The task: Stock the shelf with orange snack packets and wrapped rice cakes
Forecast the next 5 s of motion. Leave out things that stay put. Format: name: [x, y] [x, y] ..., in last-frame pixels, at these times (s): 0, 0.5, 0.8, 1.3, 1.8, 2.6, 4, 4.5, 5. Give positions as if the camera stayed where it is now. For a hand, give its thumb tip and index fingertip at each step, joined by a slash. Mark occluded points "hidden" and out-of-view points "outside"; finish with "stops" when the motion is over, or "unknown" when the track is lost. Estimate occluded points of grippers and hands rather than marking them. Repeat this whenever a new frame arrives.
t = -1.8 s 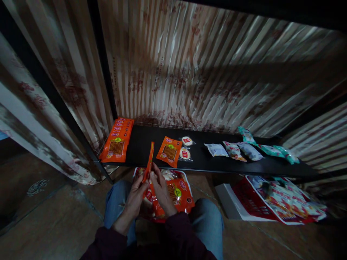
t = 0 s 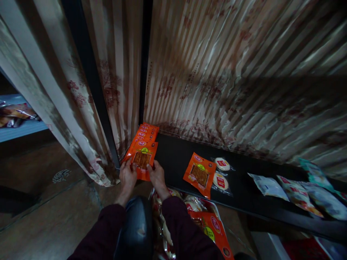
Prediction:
orange snack packet: [206, 231] [206, 231] [206, 231] [206, 231] [206, 231] [194, 232] [189, 235] [197, 240] [201, 247]
left hand: [134, 164]/[133, 158] [136, 161]/[134, 155] [139, 162]/[134, 154] [145, 157]/[142, 149] [145, 158]/[143, 149] [151, 159]/[147, 150] outside/[187, 246] outside/[198, 249] outside/[204, 248]
right hand: [150, 165]/[148, 162] [149, 162]/[148, 159] [148, 162]/[148, 160] [149, 161]/[152, 156] [148, 165]/[149, 158] [214, 247]/[215, 233] [217, 250]/[220, 235] [225, 249]/[216, 238] [225, 257]/[210, 249]

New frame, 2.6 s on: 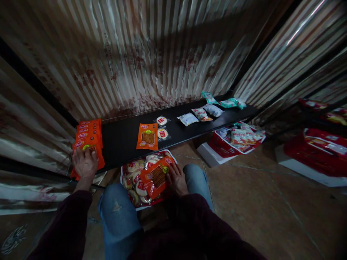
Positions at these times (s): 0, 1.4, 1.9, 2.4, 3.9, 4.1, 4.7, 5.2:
orange snack packet: [158, 176] [157, 181] [160, 181] [160, 183] [150, 176] [151, 175] [146, 173] [144, 179]
left hand: [95, 152]/[89, 147] [155, 196]/[155, 187] [156, 193]/[159, 183] [159, 193]/[158, 180] [139, 179]/[131, 169] [139, 180]/[132, 169] [153, 181]/[145, 168] [137, 178]/[140, 173]
right hand: [169, 174]/[168, 166] [168, 175]/[169, 166] [170, 171]/[167, 169] [167, 176]/[162, 178] [162, 175]/[158, 171] [162, 175]/[159, 171] [155, 182]/[149, 171] [147, 196]/[142, 180]

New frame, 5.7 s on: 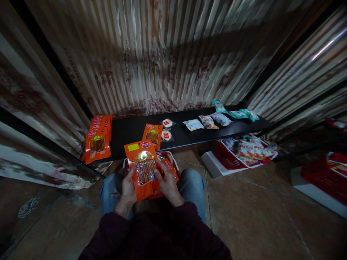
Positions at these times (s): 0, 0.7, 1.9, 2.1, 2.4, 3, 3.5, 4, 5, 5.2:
orange snack packet: [144, 170] [142, 162] [141, 156] [135, 157] [125, 157] [103, 148] [99, 145] [99, 146] [104, 147] [105, 147]
left hand: [136, 165]/[146, 164] [134, 161]/[142, 157] [132, 159]/[130, 155] [124, 159]/[123, 155] [114, 159]/[112, 155] [92, 153]/[90, 148] [91, 149]/[91, 145] [97, 143]/[95, 141] [101, 136]/[93, 133] [102, 135]/[95, 132]
right hand: [156, 170]/[155, 159] [142, 182]/[147, 161] [146, 158]/[143, 158] [140, 159]/[138, 159] [130, 158]/[128, 156] [113, 153]/[110, 144] [110, 150]/[107, 140] [110, 150]/[106, 143] [107, 132]/[114, 126] [107, 132]/[115, 126]

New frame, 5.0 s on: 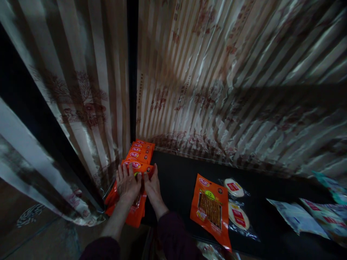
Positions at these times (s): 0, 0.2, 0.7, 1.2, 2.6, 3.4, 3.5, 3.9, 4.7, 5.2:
left hand: [137, 174]/[129, 165] [138, 173]/[131, 164] [136, 173]/[129, 165] [137, 171]/[129, 164] [135, 171]/[129, 165] [142, 169]/[135, 162] [141, 168]/[135, 161] [142, 160]/[140, 153] [139, 151]/[137, 141] [137, 150]/[137, 146]
right hand: [146, 172]/[155, 164] [146, 172]/[157, 164] [146, 172]/[158, 164] [146, 171]/[149, 166] [149, 171]/[154, 165] [155, 159]/[152, 160] [153, 158]/[151, 159] [151, 154]/[151, 154] [149, 154]/[150, 155] [149, 149]/[149, 151]

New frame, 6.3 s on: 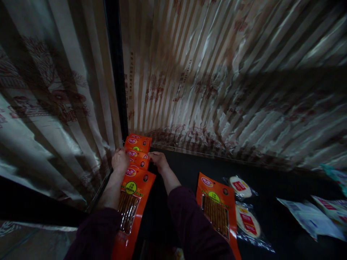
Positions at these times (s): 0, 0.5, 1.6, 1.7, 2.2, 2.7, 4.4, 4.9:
orange snack packet: hidden hidden [136, 162] [136, 162] [136, 162] [136, 158] [135, 157] [134, 155]
left hand: [126, 153]/[127, 151] [125, 150]/[126, 150] [125, 152]/[122, 149] [124, 151]/[122, 148] [127, 153]/[125, 152] [123, 153]/[124, 153] [124, 168]/[124, 158] [118, 167]/[121, 163]
right hand: [147, 154]/[147, 156] [147, 154]/[150, 156] [148, 150]/[149, 151] [148, 149]/[149, 150] [149, 151]/[152, 148] [146, 158]/[147, 160] [144, 160]/[146, 167] [142, 164]/[146, 167]

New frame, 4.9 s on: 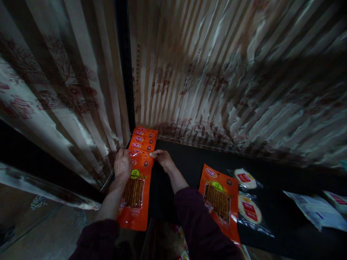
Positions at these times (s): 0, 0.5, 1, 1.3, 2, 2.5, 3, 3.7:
orange snack packet: [133, 191] [136, 188] [133, 193] [133, 192] [133, 192] [134, 196] [130, 196] [129, 200]
left hand: [127, 156]/[129, 152] [127, 156]/[133, 152] [131, 156]/[136, 156] [130, 155]/[134, 155] [134, 156]/[136, 152] [147, 179]/[140, 161] [143, 180]/[141, 162] [142, 183]/[141, 163]
right hand: [149, 154]/[152, 156] [152, 145]/[155, 153] [155, 149]/[155, 151] [154, 155]/[157, 154] [152, 155]/[151, 157] [151, 153]/[151, 156] [152, 151]/[151, 154] [152, 157]/[149, 156]

